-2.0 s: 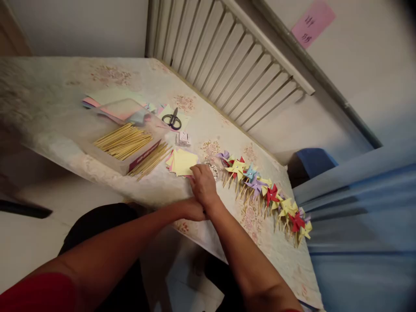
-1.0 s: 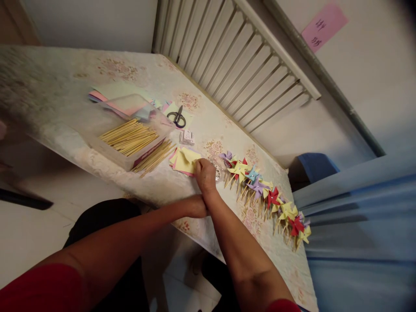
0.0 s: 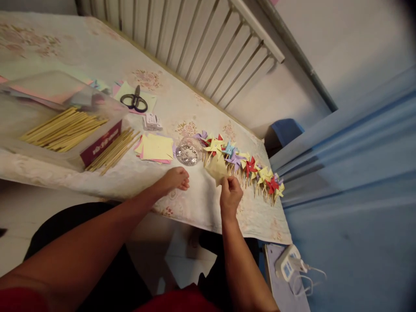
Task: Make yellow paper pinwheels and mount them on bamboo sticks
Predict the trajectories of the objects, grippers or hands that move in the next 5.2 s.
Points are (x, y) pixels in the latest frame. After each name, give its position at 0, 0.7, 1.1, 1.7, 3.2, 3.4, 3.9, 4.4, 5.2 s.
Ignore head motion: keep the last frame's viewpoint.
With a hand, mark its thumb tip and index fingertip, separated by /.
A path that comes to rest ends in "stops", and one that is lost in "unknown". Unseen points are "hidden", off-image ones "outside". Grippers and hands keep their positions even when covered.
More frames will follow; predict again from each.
yellow paper square with diagonal cuts: (217, 170) (204, 201) stops
left hand: (192, 176)/(187, 178) (188, 175)/(188, 175) (192, 175)/(193, 176) (211, 196)/(213, 188) (198, 200)/(201, 183) (199, 201)/(201, 183) (198, 200)/(201, 183) (199, 201)/(202, 184) (197, 203)/(204, 192)
right hand: (223, 180)/(221, 181) (210, 202)/(209, 189) (182, 215)/(192, 193) (182, 213)/(190, 194) (199, 227)/(210, 207) (207, 223)/(219, 204) (193, 216)/(201, 197) (221, 207)/(220, 200) (203, 187)/(202, 186)

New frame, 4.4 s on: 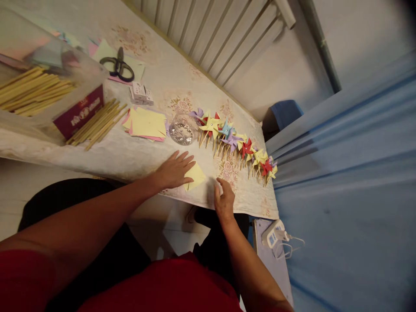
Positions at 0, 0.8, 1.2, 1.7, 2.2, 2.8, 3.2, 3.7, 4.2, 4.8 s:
left hand: (192, 179)/(195, 164) (190, 181)/(197, 171) (187, 182)/(193, 174) stops
right hand: (214, 185)/(214, 179) (197, 166)/(196, 166) (192, 165)/(197, 167) (192, 162)/(198, 165) (196, 159)/(200, 169) (198, 178)/(205, 177) (208, 177)/(209, 179) (178, 200)/(187, 178) (182, 205)/(184, 187) (185, 205)/(193, 186)

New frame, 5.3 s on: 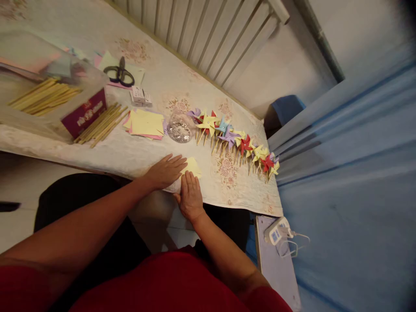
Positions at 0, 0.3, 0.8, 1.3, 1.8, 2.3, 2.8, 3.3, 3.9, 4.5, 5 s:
left hand: (181, 173)/(188, 166) (173, 168)/(177, 160) (165, 163)/(168, 156) (163, 163)/(167, 155) (189, 176)/(194, 167) (188, 175)/(191, 165) (188, 176)/(192, 165) (188, 175)/(192, 165) (188, 175)/(191, 165) (181, 175)/(184, 164) (168, 174)/(169, 162)
right hand: (175, 194)/(182, 176) (175, 197)/(181, 179) (187, 194)/(193, 177) (180, 189)/(187, 170) (181, 188)/(188, 169) (181, 189)/(189, 170) (188, 191)/(197, 176) (189, 186)/(195, 170) (184, 188)/(192, 173) (188, 189)/(196, 174) (191, 192)/(198, 178)

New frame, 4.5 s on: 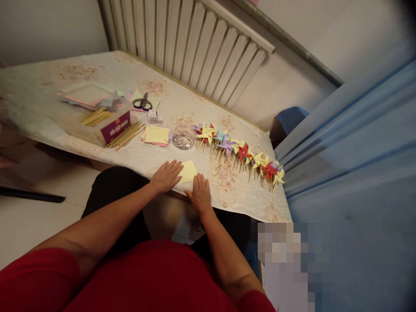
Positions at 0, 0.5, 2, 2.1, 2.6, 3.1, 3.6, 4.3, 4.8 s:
yellow paper square with diagonal cuts: (188, 172) (188, 172) (190, 157) (191, 152) (190, 124) (183, 128) (191, 136) (194, 144) (194, 146)
left hand: (181, 176)/(184, 167) (169, 174)/(172, 165) (183, 171)/(183, 175) (184, 166)/(184, 169) (189, 147)/(190, 150) (191, 149)/(192, 153) (197, 157)/(197, 161) (200, 165)/(198, 168) (198, 164)/(197, 166)
right hand: (187, 189)/(195, 177) (190, 193)/(196, 180) (204, 170)/(202, 166) (205, 170)/(202, 166) (208, 170)/(205, 167) (207, 168)/(204, 168) (213, 161)/(201, 166) (202, 166)/(204, 162) (202, 167)/(204, 163)

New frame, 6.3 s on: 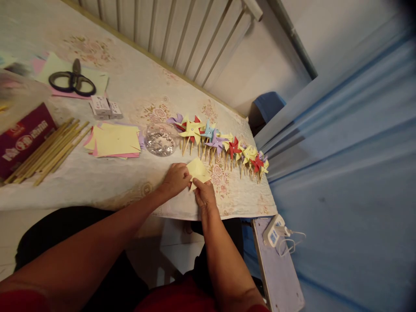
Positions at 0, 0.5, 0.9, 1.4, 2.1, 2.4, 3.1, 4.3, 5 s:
left hand: (188, 176)/(186, 180) (188, 176)/(186, 180) (188, 176)/(185, 179) (189, 176)/(186, 180) (193, 167)/(191, 166) (196, 177)/(195, 171) (193, 174)/(194, 170) (194, 178)/(196, 173) (194, 179)/(196, 175)
right hand: (193, 178)/(195, 172) (193, 178)/(195, 172) (193, 178)/(196, 171) (193, 177)/(195, 172) (198, 175)/(201, 167) (196, 174)/(199, 169) (200, 174)/(199, 174) (199, 181)/(199, 175) (201, 188)/(198, 184)

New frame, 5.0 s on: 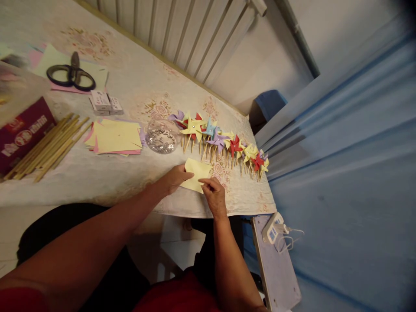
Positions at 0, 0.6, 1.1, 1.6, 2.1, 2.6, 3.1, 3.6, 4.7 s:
yellow paper square with diagonal cuts: (197, 175) (197, 175) (197, 175) (198, 174) (198, 174) (198, 174) (201, 182) (199, 186) (200, 174)
left hand: (196, 177)/(197, 173) (197, 180)/(199, 176) (197, 181)/(200, 177) (197, 181)/(200, 176) (199, 180)/(200, 178) (198, 179)/(199, 177) (198, 186)/(202, 183) (195, 189)/(202, 187) (200, 173)/(199, 172)
right hand: (203, 186)/(199, 182) (199, 183)/(198, 186) (198, 181)/(199, 186) (198, 181)/(200, 186) (198, 180)/(200, 186) (199, 180)/(199, 186) (207, 177)/(209, 177) (198, 185)/(197, 185) (200, 173)/(200, 171)

